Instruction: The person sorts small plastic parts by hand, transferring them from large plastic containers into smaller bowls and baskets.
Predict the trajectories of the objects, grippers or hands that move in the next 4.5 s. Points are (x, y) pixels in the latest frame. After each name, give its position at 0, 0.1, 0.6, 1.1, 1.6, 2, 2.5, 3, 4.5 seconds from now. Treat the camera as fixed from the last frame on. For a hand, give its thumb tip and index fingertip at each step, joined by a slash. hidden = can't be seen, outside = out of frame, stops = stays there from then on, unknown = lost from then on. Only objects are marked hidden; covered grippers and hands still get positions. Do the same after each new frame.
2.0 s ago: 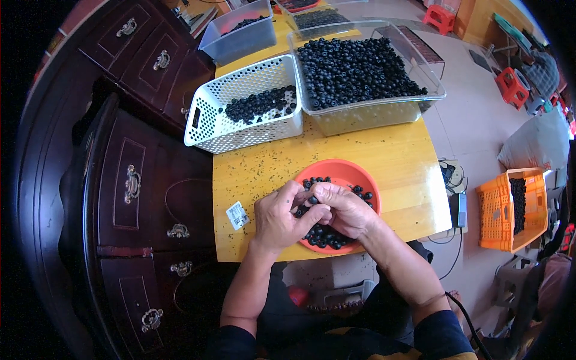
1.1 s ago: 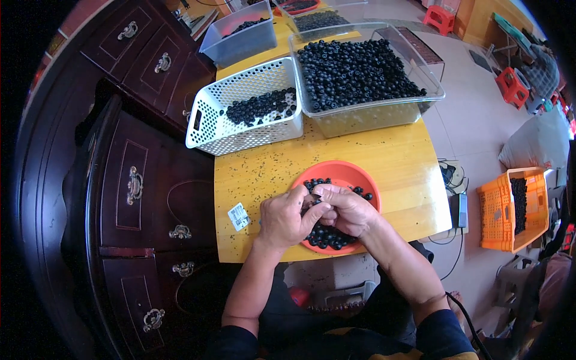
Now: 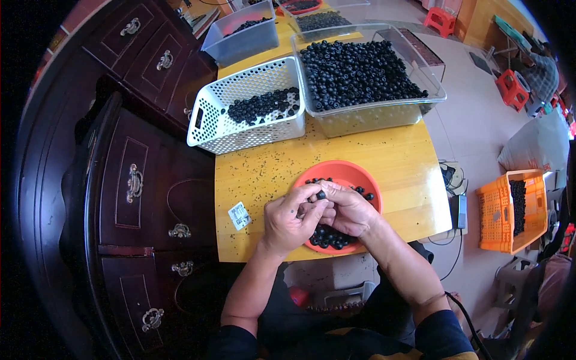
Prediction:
small metal trimming knife with blue handle: (304, 208) (304, 208) (295, 203) (246, 172) (252, 272) (254, 272) (256, 278) (247, 281) hidden
left hand: (322, 202)/(318, 187) (321, 203)/(319, 188) (312, 196)/(309, 185) (261, 183)/(247, 169) (262, 277)/(255, 274) (262, 276)/(256, 274) (263, 281)/(256, 276) (255, 281)/(247, 276) unknown
right hand: (323, 181)/(312, 192) (323, 182)/(311, 192) (321, 180)/(311, 189) (326, 208)/(335, 179) (322, 201)/(327, 174) (327, 185)/(334, 160) (327, 182)/(335, 159) (332, 181)/(336, 161) (331, 184)/(338, 173)

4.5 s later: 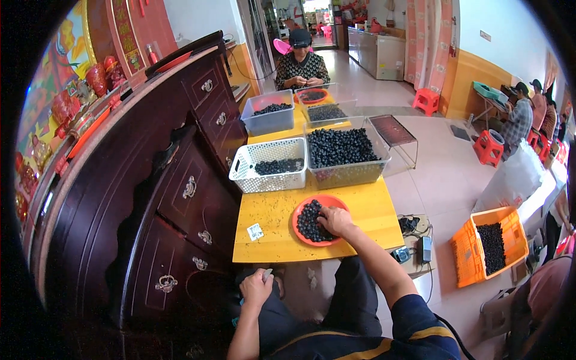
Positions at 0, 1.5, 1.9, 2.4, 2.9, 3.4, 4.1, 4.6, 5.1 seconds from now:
small metal trimming knife with blue handle: hidden (278, 231) (299, 211) (303, 218) (292, 221) (294, 219) (298, 214) (307, 211) (307, 212)
handful of black plastic beads: hidden (329, 209) (321, 212) (318, 215) (316, 218) hidden hidden hidden hidden
right hand: (319, 219)/(324, 214) (330, 192)/(324, 197) (317, 196)/(312, 209) (314, 202)/(306, 219) (310, 202)/(305, 213) (310, 204)/(308, 214) (316, 201)/(314, 210) stops

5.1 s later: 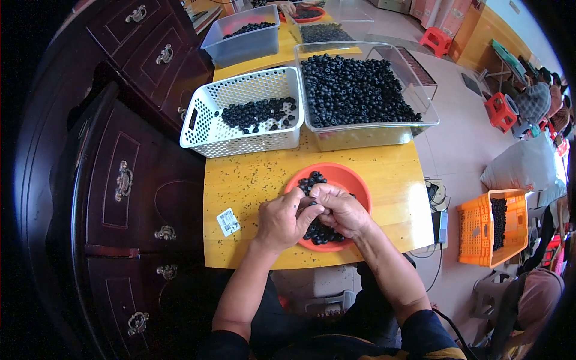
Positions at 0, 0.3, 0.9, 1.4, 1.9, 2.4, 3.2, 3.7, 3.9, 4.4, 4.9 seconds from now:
small metal trimming knife with blue handle: (305, 202) (307, 201) (306, 203) (304, 200) (296, 196) (285, 199) (219, 193) (234, 237) (236, 229) (271, 169) (306, 196)
handful of black plastic beads: hidden hidden hidden hidden hidden hidden hidden (338, 184) (331, 185) (327, 189) (315, 207)
small black plastic bead: (313, 203) (314, 200) (314, 201) (313, 202) (311, 191) (258, 181) (258, 181) hidden hidden hidden hidden
left hand: (323, 207)/(304, 202) (325, 205)/(306, 201) (324, 206)/(305, 205) (324, 205)/(303, 202) (315, 200)/(296, 199) (303, 197)/(286, 203) (230, 200)/(222, 201) (243, 245)/(233, 235) (239, 232)/(233, 225) (282, 177)/(273, 165) (309, 202)/(311, 188)
right hand: (315, 188)/(316, 202) (318, 186)/(313, 197) (317, 189)/(317, 198) (317, 189)/(313, 198) (317, 178)/(313, 190) (299, 126)/(293, 130) (331, 164)/(321, 174) (339, 158)/(325, 164) (337, 161)/(320, 165) (342, 163)/(318, 167) (315, 189)/(301, 186)

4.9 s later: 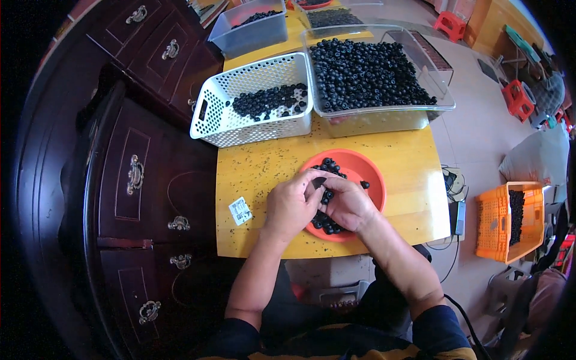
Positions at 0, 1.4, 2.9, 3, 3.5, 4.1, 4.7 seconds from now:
small metal trimming knife with blue handle: (317, 184) hidden (309, 192) (309, 192) (305, 186) (301, 190) (312, 194)
handful of black plastic beads: (327, 195) hidden hidden hidden hidden hidden (325, 183)
small black plastic bead: hidden (323, 183) (316, 188) (316, 188) (315, 187) (310, 188) hidden
left hand: (320, 189)/(322, 175) (321, 186)/(319, 173) (327, 196)/(308, 193) (327, 195)/(308, 193) (323, 191)/(304, 187) (314, 192)/(303, 186) (304, 181)/(295, 167)
right hand: (326, 176)/(312, 174) (330, 170)/(324, 180) (317, 174)/(313, 186) (317, 174)/(313, 186) (319, 172)/(313, 184) (312, 175)/(307, 187) (338, 152)/(314, 158)

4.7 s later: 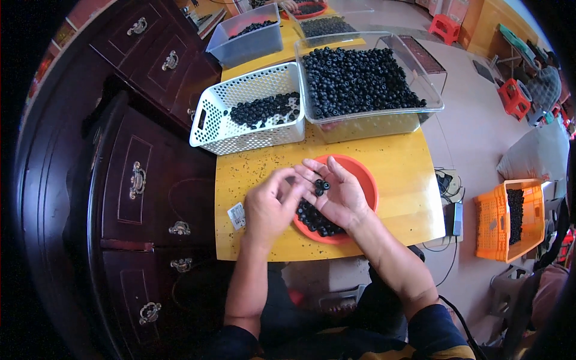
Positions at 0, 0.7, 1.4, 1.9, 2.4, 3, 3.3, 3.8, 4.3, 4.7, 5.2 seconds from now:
small metal trimming knife with blue handle: (307, 197) (318, 201) (282, 204) (285, 208) (290, 208) (295, 197) stops
small black plastic bead: hidden hidden (296, 183) (303, 193) (306, 190) (306, 197) (306, 200) (306, 199) (309, 194) stops
left hand: (299, 185)/(290, 172) (316, 203)/(315, 187) (299, 190)/(292, 180) (308, 199)/(305, 190) (308, 194)/(305, 184) (317, 203)/(301, 191) (318, 205)/(300, 195) (316, 203)/(298, 198) (317, 200)/(299, 195) (317, 201)/(296, 196) (313, 196)/(297, 196)
right hand: (332, 157)/(309, 163) (320, 170)/(302, 173) (306, 180)/(305, 189) (308, 189)/(305, 200) (313, 180)/(304, 192) (312, 180)/(314, 196) (309, 186)/(315, 203) (309, 184)/(311, 199) (311, 180)/(313, 195) (312, 178)/(315, 193) (308, 182)/(311, 194)

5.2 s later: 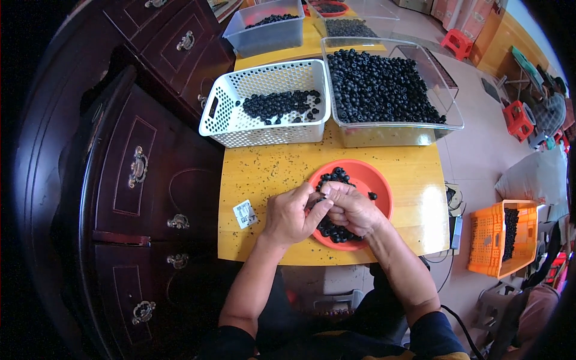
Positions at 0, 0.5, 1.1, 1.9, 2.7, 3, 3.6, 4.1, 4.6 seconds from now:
small metal trimming knife with blue handle: (314, 198) (311, 201) hidden hidden (297, 208) (299, 210) (291, 205) (295, 207) (296, 207)
left hand: (331, 201)/(313, 200) (330, 201)/(318, 195) (324, 201)/(321, 193) (327, 188)/(321, 180) (321, 195)/(321, 182) (323, 198)/(326, 184) (314, 190)/(312, 185) (323, 198)/(316, 195) (318, 198)/(318, 195)
right hand: (326, 186)/(327, 199) (333, 180)/(332, 193) (330, 181)/(329, 192) (356, 166)/(329, 167) (331, 184)/(322, 189) (335, 185)/(328, 194) (337, 186)/(330, 192) (332, 186)/(334, 195) (331, 187)/(334, 197)

